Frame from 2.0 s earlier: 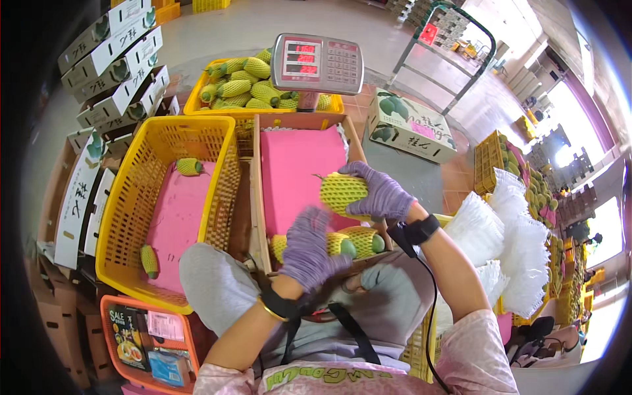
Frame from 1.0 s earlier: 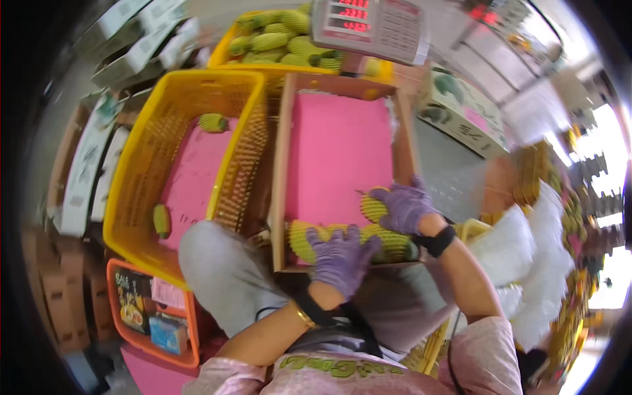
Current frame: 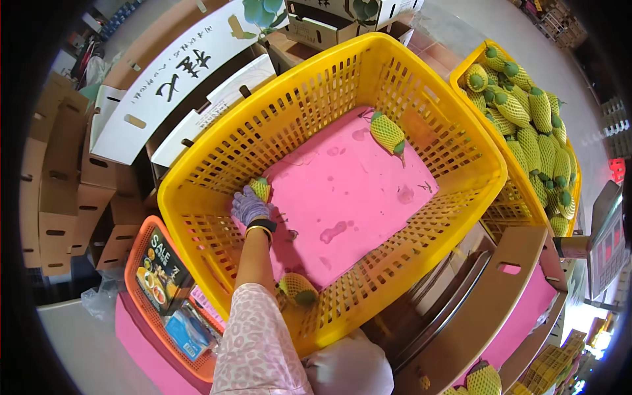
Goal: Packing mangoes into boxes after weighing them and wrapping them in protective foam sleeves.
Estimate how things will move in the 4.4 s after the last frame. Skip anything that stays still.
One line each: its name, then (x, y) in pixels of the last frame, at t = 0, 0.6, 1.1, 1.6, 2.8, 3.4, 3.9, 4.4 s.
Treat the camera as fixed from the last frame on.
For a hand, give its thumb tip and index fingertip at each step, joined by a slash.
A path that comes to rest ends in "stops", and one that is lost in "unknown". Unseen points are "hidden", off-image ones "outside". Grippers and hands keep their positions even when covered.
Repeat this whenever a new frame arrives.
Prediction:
green mango in yellow foam sleeve: (259, 191) (292, 194) outside (473, 383) (468, 376) stops
green mango in yellow foam sleeve: (297, 288) (297, 288) hidden hidden (303, 287) (290, 253) outside outside
left hand: (269, 206)/(245, 190) (303, 192)/(279, 175) outside/(521, 394) outside (293, 285)/(310, 267) (281, 273)/(301, 237) unknown
right hand: outside outside outside outside/(483, 377) (461, 393)/(477, 375) (457, 393)/(475, 374) outside outside

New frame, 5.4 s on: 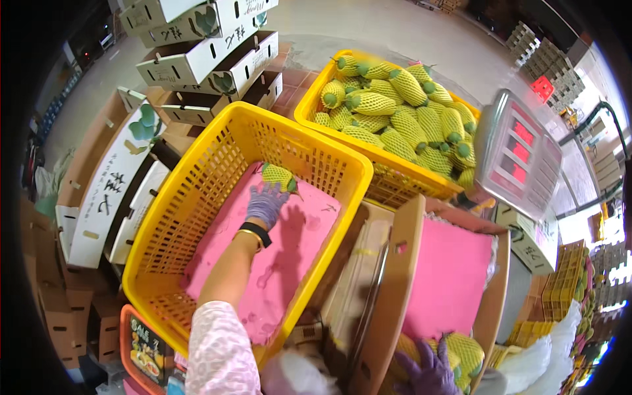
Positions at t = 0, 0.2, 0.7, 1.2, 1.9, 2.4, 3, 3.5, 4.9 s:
green mango in yellow foam sleeve: (278, 178) (277, 177) (279, 187) (340, 298) (479, 319) (463, 315) (470, 321) stops
yellow plastic crate with pink liner: (247, 229) (247, 229) (247, 229) (247, 229) (247, 229) (247, 229) (247, 229) (241, 258) (245, 243)
left hand: (278, 211)/(284, 193) (299, 198)/(303, 192) (273, 179)/(273, 175) (277, 266)/(272, 250) (383, 359)/(385, 323) (380, 370)/(375, 330) (256, 356)/(247, 351) (272, 371)/(263, 364) (173, 308)/(173, 301)
right hand: (398, 383)/(405, 354) (400, 392)/(403, 363) (399, 393)/(406, 359) (398, 390)/(435, 370) (475, 326)/(486, 293) (458, 326)/(467, 293) (466, 378)/(491, 357) (439, 386)/(456, 365) (317, 249)/(324, 246)

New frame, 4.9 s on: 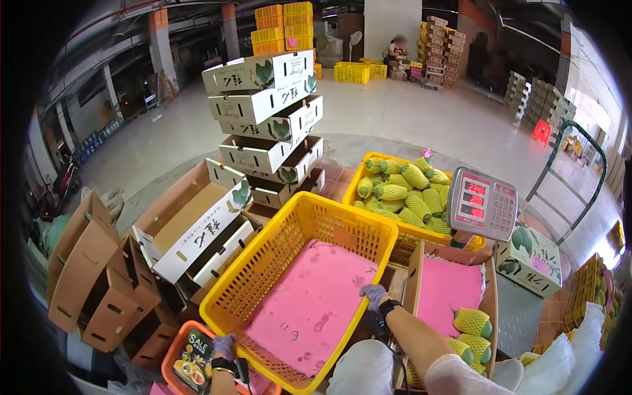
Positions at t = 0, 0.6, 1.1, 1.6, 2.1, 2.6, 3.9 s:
yellow plastic crate with pink liner: (301, 291) (306, 286) (309, 287) (303, 278) (319, 258) (311, 228) (250, 211)
left hand: (232, 333)/(232, 329) (225, 341)/(224, 332) (221, 342)/(217, 330) (206, 325)/(208, 318) (222, 338)/(221, 323) (189, 305)/(187, 285) (85, 106)/(97, 109)
right hand: (358, 289)/(363, 289) (363, 289)/(369, 282) (365, 300)/(374, 290) (366, 255)/(367, 254) (382, 284)/(386, 271) (409, 236)/(412, 234) (401, 199)/(395, 199)

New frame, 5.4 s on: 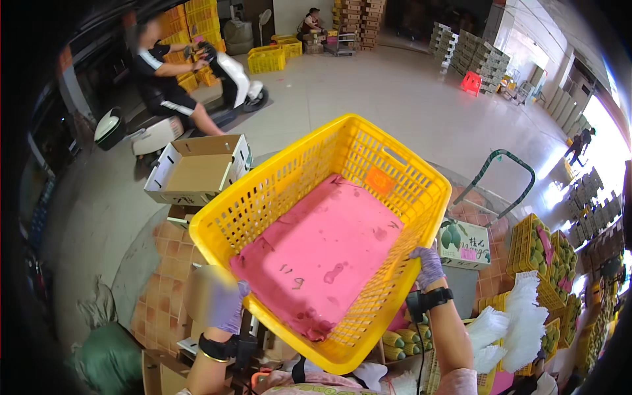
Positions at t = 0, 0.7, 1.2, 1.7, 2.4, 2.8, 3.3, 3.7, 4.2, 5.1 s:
yellow plastic crate with pink liner: (321, 242) (325, 211) (331, 154) (328, 163) stops
yellow crate full of sleeved mangoes: (366, 228) (366, 228) (366, 228) (366, 228) (356, 229) (356, 229) (347, 232) (334, 232) (328, 233) (317, 247)
left hand: (245, 284)/(232, 263) (264, 192)/(259, 183) (287, 127)/(282, 128) (291, 252)/(286, 251) (337, 207)/(335, 204) (331, 207)/(334, 204) (291, 228)/(292, 223) (270, 257)/(268, 250) (288, 341)/(275, 332) (316, 372)/(297, 371)
right hand: (414, 252)/(416, 243) (400, 197)/(399, 192) (356, 150)/(358, 152) (332, 290)/(329, 293) (342, 282)/(356, 292) (343, 280)/(357, 287) (339, 284)/(355, 291) (348, 277)/(362, 276) (304, 287)/(306, 281) (302, 281)/(309, 282)

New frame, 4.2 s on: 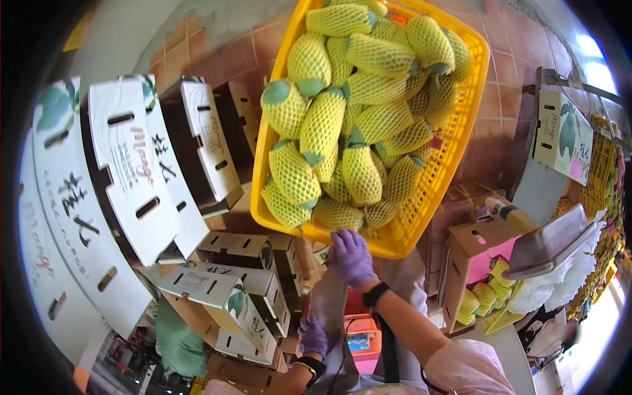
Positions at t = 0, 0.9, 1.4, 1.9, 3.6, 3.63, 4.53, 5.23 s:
yellow crate full of sleeved mangoes: (365, 118) (346, 156) (360, 169) (355, 213) (352, 236) (353, 237) (356, 268) (356, 268)
left hand: (336, 331)/(313, 314) (377, 348)/(353, 341) (390, 350)/(377, 338) (398, 349)/(380, 338) (409, 366)/(398, 360) (409, 366)/(397, 360) (413, 369)/(401, 358) outside/(400, 394)
right hand: (338, 248)/(338, 233) (326, 209)/(340, 201) (359, 208)/(374, 198) (358, 268)/(371, 261) (356, 249)/(367, 234) (356, 248)/(370, 234) (387, 362)/(388, 354) outside

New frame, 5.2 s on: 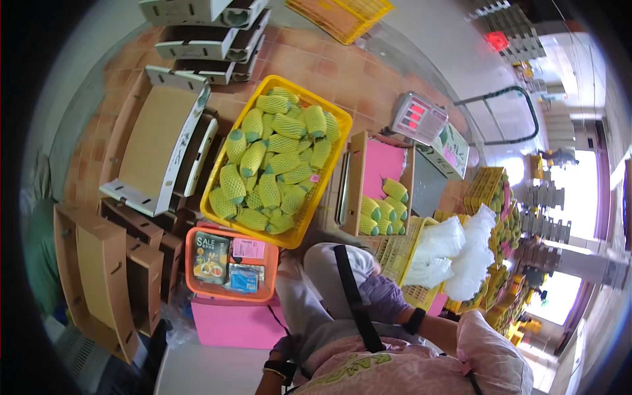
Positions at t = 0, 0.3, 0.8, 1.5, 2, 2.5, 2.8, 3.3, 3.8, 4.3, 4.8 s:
yellow crate full of sleeved mangoes: (276, 160) (276, 160) (276, 160) (276, 160) (276, 160) (273, 151) (270, 152) (268, 144) (271, 156) stops
left hand: (304, 343)/(301, 337) (297, 348)/(294, 345) (350, 313)/(343, 311) (360, 287)/(346, 289) (336, 150)/(336, 132) (335, 142)/(336, 134) (332, 144)/(332, 134) (327, 142)/(327, 131) (314, 230)/(302, 212) (325, 245)/(316, 234) (307, 242)/(292, 232)
right hand: (358, 302)/(364, 287) (384, 303)/(394, 294) (407, 273)/(405, 270) (386, 263)/(373, 257) unknown

